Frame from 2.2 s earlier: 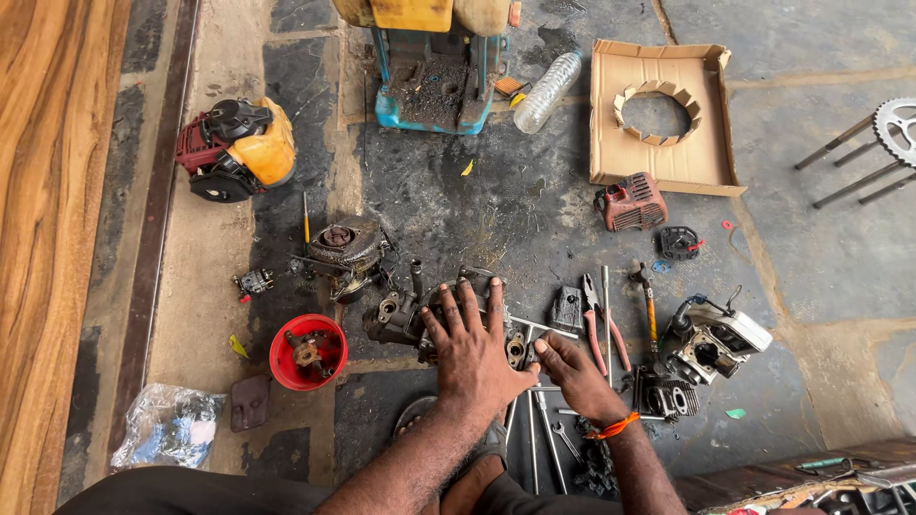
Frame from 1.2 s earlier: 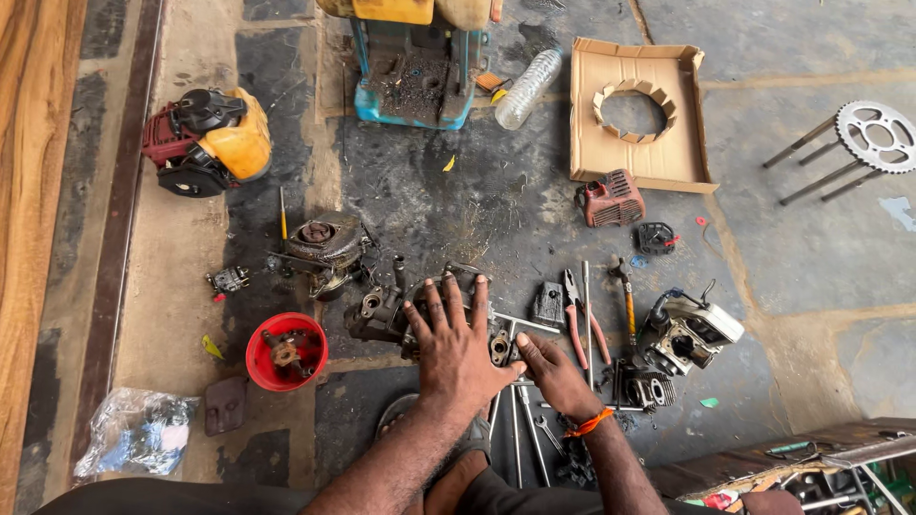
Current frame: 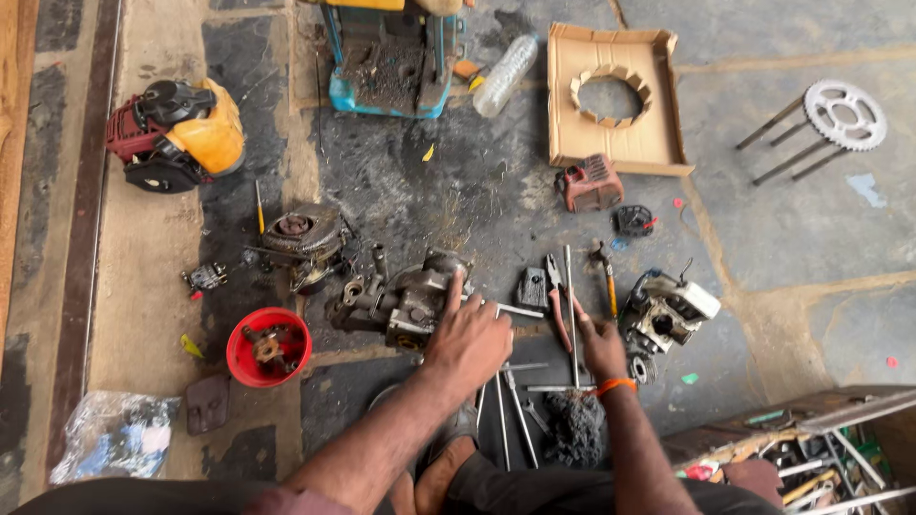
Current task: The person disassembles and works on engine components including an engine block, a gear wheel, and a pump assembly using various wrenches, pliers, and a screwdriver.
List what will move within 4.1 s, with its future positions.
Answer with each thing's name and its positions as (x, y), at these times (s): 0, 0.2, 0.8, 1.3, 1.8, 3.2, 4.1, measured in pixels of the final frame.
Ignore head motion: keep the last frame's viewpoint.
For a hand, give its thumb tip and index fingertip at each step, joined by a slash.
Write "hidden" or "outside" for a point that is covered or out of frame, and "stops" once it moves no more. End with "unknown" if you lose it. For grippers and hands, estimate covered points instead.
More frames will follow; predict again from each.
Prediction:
long T-handle socket wrench: (502, 422) (502, 422) (501, 392) (582, 350) (669, 346) (608, 331) (599, 340)
left hand: (501, 333)/(492, 333) (497, 330)/(490, 341) (509, 325)/(507, 321) (494, 319)/(494, 316) (488, 364)/(487, 313) (490, 356)/(484, 314) (505, 356)/(491, 311)
right hand: (584, 316)/(589, 324) (566, 357)/(572, 364) (474, 408)/(495, 404) (550, 359)/(565, 366) (796, 352)/(749, 336) (695, 311)/(676, 310) (676, 323)/(643, 301)

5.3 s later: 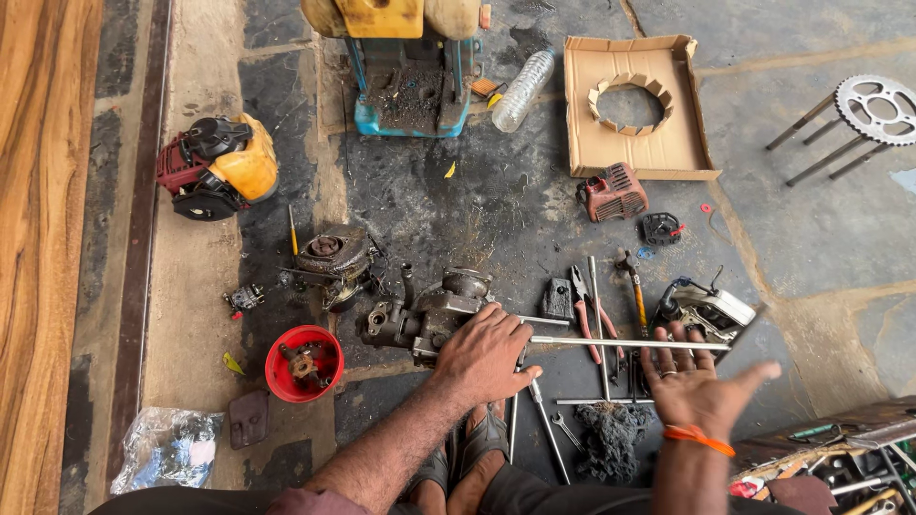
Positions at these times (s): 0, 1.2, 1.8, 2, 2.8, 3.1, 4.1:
long T-handle socket wrench: (630, 343) (531, 417) (507, 442) stops
left hand: (537, 373)/(519, 328) (522, 341)/(512, 338) (516, 340)/(507, 316) (383, 339)/(377, 301) (291, 316)/(277, 293) (295, 316)/(282, 292) (495, 274)/(466, 231)
right hand: (765, 359)/(696, 341) (524, 389)/(529, 383) (531, 331)/(525, 349) (525, 337)/(524, 356) (534, 340)/(530, 347) (538, 348)/(533, 341) (505, 371)/(518, 330)

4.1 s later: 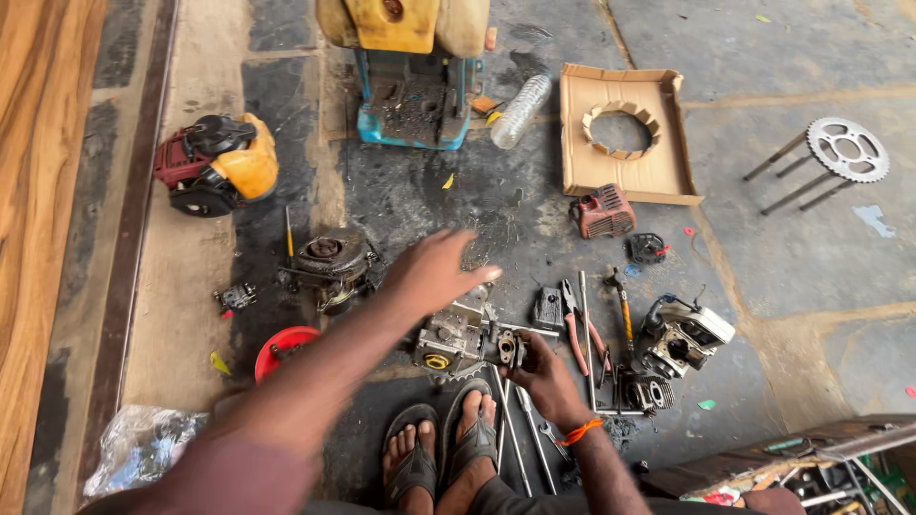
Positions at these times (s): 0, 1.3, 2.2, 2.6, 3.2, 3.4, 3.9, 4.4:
grey metal pump assembly: (454, 335) (380, 358) (325, 314) (396, 306) (450, 312) (450, 312) (432, 297) (457, 320)
black hose with curved fitting: hidden (462, 320) (537, 235) (519, 233) stops
flanged metal pump cylinder head: (508, 348) (354, 444) (382, 404) (445, 379) (487, 361) (496, 376) (539, 362) hidden
flanged metal pump cylinder head: hidden (407, 288) (309, 243) (373, 239) (428, 263) (433, 261) (395, 253) (415, 285)
left hand: (498, 274)/(469, 232) (348, 287)/(332, 306) (257, 274)/(274, 322) (331, 265)/(348, 302) (394, 284)/(408, 319) (393, 280)/(402, 309) (371, 280)/(388, 308) (405, 311)/(427, 325)
right hand: (501, 370)/(513, 330) (461, 345)/(478, 312) (543, 289)/(530, 287) (550, 316)/(513, 321) (467, 363)/(489, 380) (494, 361)/(486, 378) (522, 358)/(533, 375) (530, 353)/(535, 355)

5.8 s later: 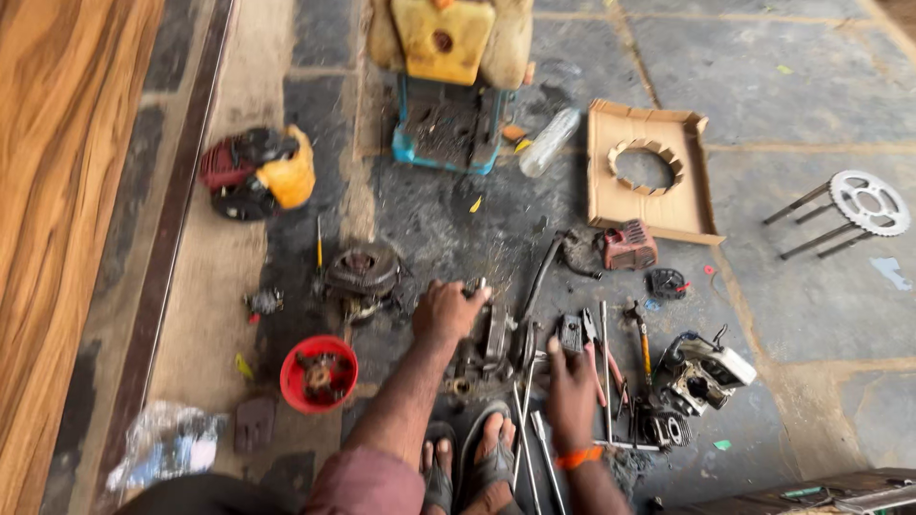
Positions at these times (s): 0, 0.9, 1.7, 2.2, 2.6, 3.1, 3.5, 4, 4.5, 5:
grey metal pump assembly: (491, 340) (508, 337) (508, 347) (494, 347) (494, 347) (494, 347) (494, 347) (486, 336) (491, 354) (536, 415)
dark grey cleaning rag: (618, 475) (618, 475) (618, 475) (640, 483) (678, 448) (645, 474) (584, 373) (557, 387) outside (726, 492)
flanged metal pump cylinder head: (464, 383) (494, 400) (548, 464) (549, 479) stops
left hand: (491, 294)/(461, 288) (484, 298)/(460, 309) (484, 292)/(454, 300) (440, 294)/(430, 298) (601, 375)/(599, 378) (578, 390)/(610, 422) (449, 345)/(447, 340) (443, 365)/(463, 385) (466, 358)/(491, 353) (530, 427)/(530, 391)
right hand: (558, 350)/(562, 352) (494, 372)/(482, 393) (531, 458)/(546, 457) (591, 464)/(615, 454) (617, 418)/(621, 446) (596, 455)/(610, 437) (549, 325)/(572, 326) (525, 353)/(536, 353) (563, 411)/(565, 385) (600, 395)/(598, 377)

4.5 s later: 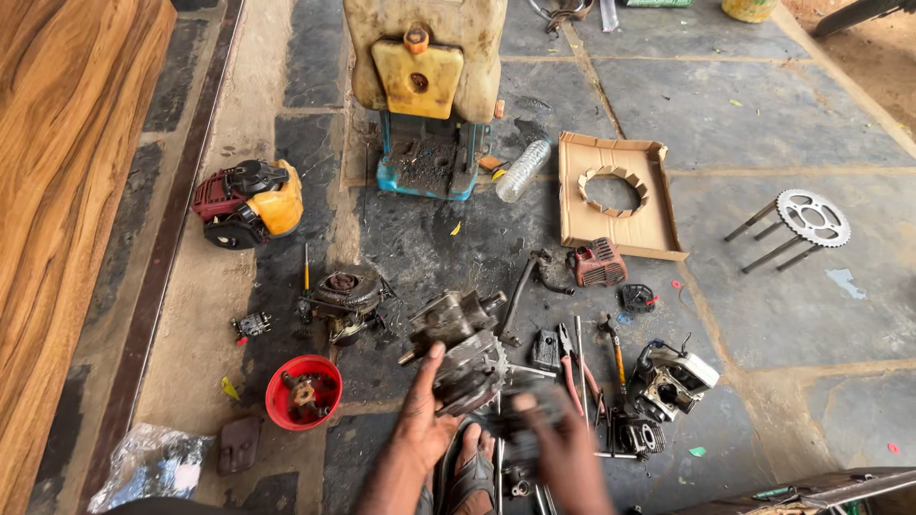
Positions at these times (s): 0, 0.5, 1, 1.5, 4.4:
grey metal pump assembly: (461, 351) (497, 397) (487, 434) (487, 417) (440, 493)
dark grey cleaning rag: (530, 415) (564, 385) (563, 441) (655, 449) (607, 498)
left hand: (437, 354)/(464, 354) (491, 405)/(496, 382) (473, 434)/(492, 420) (479, 476)/(480, 413) (397, 508)/(420, 499)
right hand: (530, 403)/(533, 381) (562, 386)/(561, 370) (572, 462)/(581, 410) (679, 418)/(641, 406) (596, 497)/(565, 506)

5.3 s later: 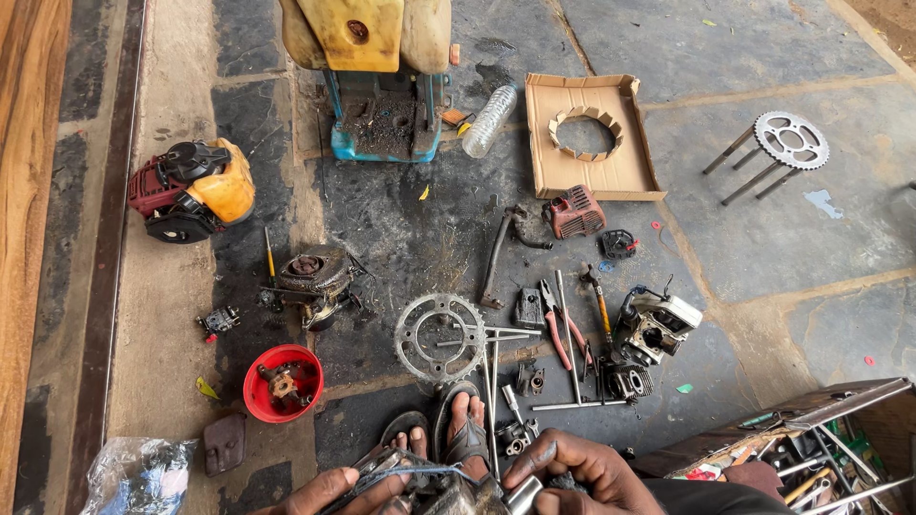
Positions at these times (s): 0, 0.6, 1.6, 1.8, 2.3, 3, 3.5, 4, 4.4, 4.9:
grey metal pump assembly: (451, 496) (448, 496) (472, 453) (454, 433) (427, 450) (444, 461) (439, 458) (441, 434) (455, 415) (437, 365)
dark grey cleaning rag: (561, 484) (558, 481) (560, 473) (524, 485) (491, 511) (527, 505) (520, 504) (496, 452) (487, 467) hidden
left hand: (361, 493)/(383, 487) (379, 507)/(386, 485) (447, 510)/(439, 418) (441, 488)/(431, 405) (414, 450)/(420, 448) (410, 425)/(436, 457) (395, 419)/(422, 458) (401, 412)/(414, 423) (430, 373)/(418, 371) (375, 344)/(413, 351)
right hand: (540, 495)/(518, 482) (537, 490)/(512, 473) (552, 417)/(530, 413) (535, 446)/(526, 428) (494, 472)/(490, 454) (520, 473)/(524, 443) (514, 474)/(520, 450) (490, 430)/(503, 426) (485, 441)/(499, 437) (450, 453)/(450, 439)

